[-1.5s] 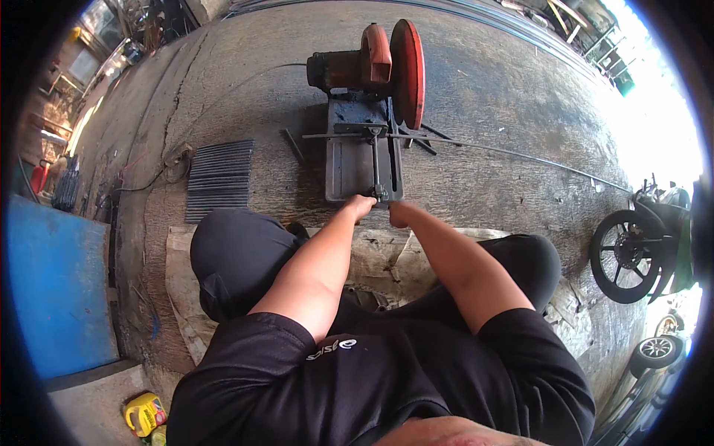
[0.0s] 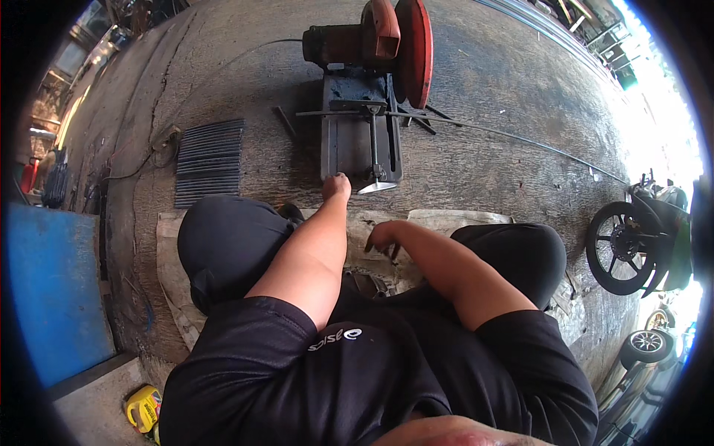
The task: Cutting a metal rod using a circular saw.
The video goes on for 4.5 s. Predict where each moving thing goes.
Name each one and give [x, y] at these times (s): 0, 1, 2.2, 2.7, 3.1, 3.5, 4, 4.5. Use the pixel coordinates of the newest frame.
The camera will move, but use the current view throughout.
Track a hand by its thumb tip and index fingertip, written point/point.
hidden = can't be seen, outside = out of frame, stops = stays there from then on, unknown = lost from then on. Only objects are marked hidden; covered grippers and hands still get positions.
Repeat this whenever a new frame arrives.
left hand: [337, 172]/[337, 184] [359, 199]/[354, 198] [372, 184]/[361, 188] [350, 184]/[347, 186] [378, 179]/[371, 195] [364, 192]/[358, 191] [351, 184]/[349, 187] [375, 190]/[366, 186]
right hand: [380, 248]/[361, 249] [394, 213]/[392, 214] [397, 211]/[393, 212] [394, 207]/[388, 204] [405, 226]/[393, 225] [409, 217]/[403, 218] [395, 207]/[387, 201] [403, 216]/[393, 213]

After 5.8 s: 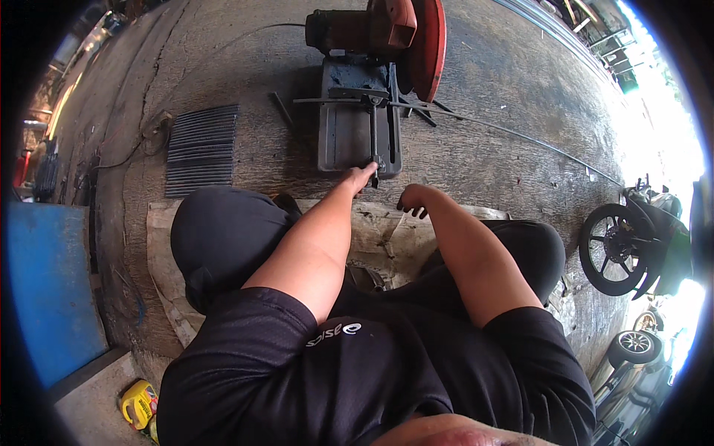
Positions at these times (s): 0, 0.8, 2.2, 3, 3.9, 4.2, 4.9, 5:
left hand: [373, 167]/[363, 181] [351, 169]/[346, 175] [351, 165]/[348, 172] [353, 173]/[352, 176] [365, 186]/[353, 183] [351, 179]/[346, 180] [381, 182]/[366, 186] [374, 184]/[360, 182]
right hand: [407, 212]/[395, 209] [389, 200]/[378, 196] [389, 205]/[374, 201] [391, 187]/[383, 184] [403, 199]/[403, 203] [395, 197]/[388, 197] [401, 188]/[391, 185] [405, 188]/[396, 184]

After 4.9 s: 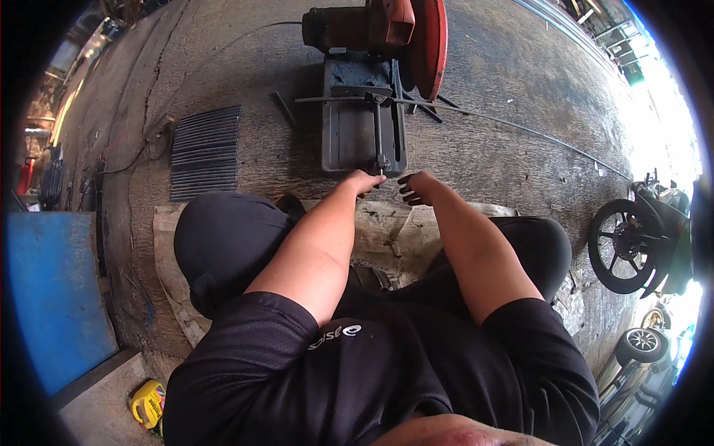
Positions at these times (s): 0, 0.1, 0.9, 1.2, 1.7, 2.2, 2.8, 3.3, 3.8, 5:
left hand: [386, 180]/[371, 185] [379, 182]/[366, 180] [354, 169]/[352, 173] [368, 172]/[365, 176] [357, 170]/[356, 173] [370, 184]/[367, 184] [360, 164]/[358, 170] [369, 169]/[364, 178] [350, 157]/[352, 166] [288, 102]/[289, 112]
right hand: [407, 186]/[397, 183] [411, 186]/[402, 182] [389, 193]/[371, 190] [405, 197]/[400, 194] [388, 190]/[371, 183] [409, 193]/[407, 195] [405, 221]/[392, 217] [400, 177]/[395, 175] [378, 141]/[374, 142] [320, 110]/[327, 106]

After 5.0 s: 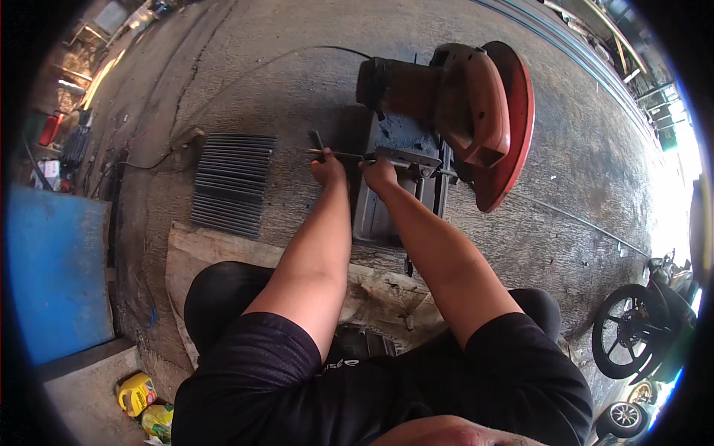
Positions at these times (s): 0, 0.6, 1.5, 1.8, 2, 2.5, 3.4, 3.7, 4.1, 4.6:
short metal rod: [374, 158] [359, 188] [446, 206] [443, 221] [446, 218] [456, 218] [447, 213] [447, 212] [448, 202] [449, 200]
red circular chop saw: [435, 128] [435, 128] [435, 128] [427, 142] [426, 138] [430, 131] stops
left hand: [328, 148]/[326, 156] [354, 149]/[346, 155] [446, 30]/[422, 36] [479, 65]/[451, 66] [474, 44]/[457, 49] [470, 14]/[465, 30] [477, 18]/[468, 36] [479, 20]/[469, 38] [479, 21]/[469, 38] [470, 17]/[465, 36]
right hand: [360, 163]/[368, 158] [357, 191]/[363, 179] [453, 202]/[443, 203] [447, 212]/[442, 213] [451, 206]/[445, 208] [461, 201]/[456, 205] [446, 195]/[448, 202] [444, 195]/[448, 201] [441, 194]/[446, 195] [443, 193]/[447, 194]

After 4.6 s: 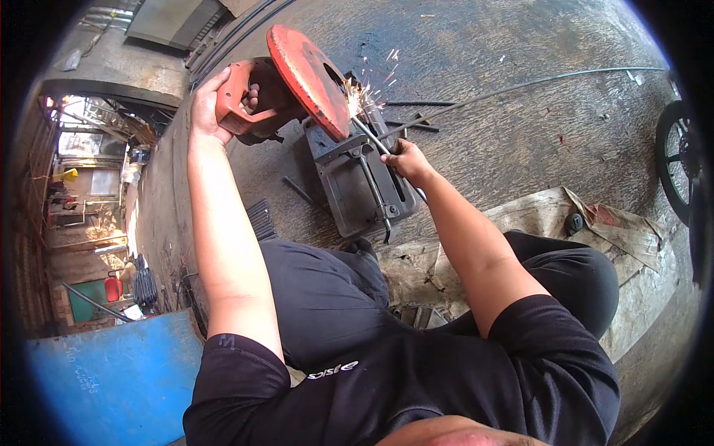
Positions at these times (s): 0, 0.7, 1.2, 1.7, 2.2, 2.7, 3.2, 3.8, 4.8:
short metal rod: [392, 159] [388, 169] [391, 169] [387, 173] [388, 167] [385, 174] [390, 168] [389, 170] [386, 174]
right hand: [381, 158]/[389, 155] [379, 159]/[383, 165] [384, 155]/[386, 160] [374, 167]/[383, 166] [376, 162]/[385, 160] [377, 163]/[379, 167] [379, 160]/[382, 164] [377, 164]/[386, 163] [379, 164]/[379, 171]

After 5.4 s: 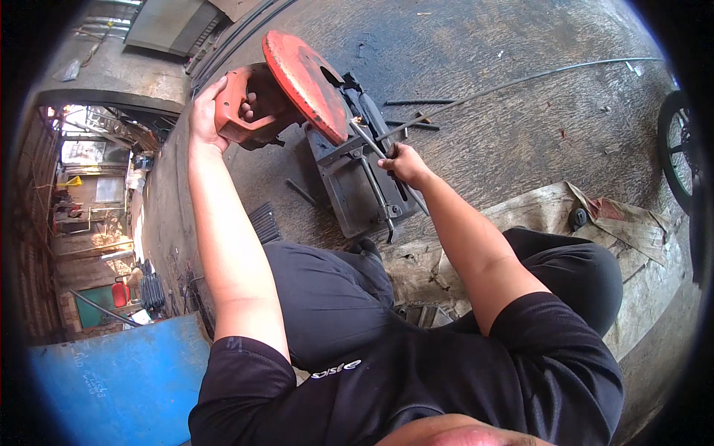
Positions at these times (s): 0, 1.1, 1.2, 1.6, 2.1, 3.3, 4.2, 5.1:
short metal rod: [390, 167] [391, 164] [392, 165] [389, 169] [392, 163] [409, 97] stops
right hand: [378, 161]/[388, 160] [380, 153]/[383, 157] [380, 153]/[383, 158] [381, 154]/[381, 163] [381, 154]/[386, 158] [380, 105]/[385, 102] stops

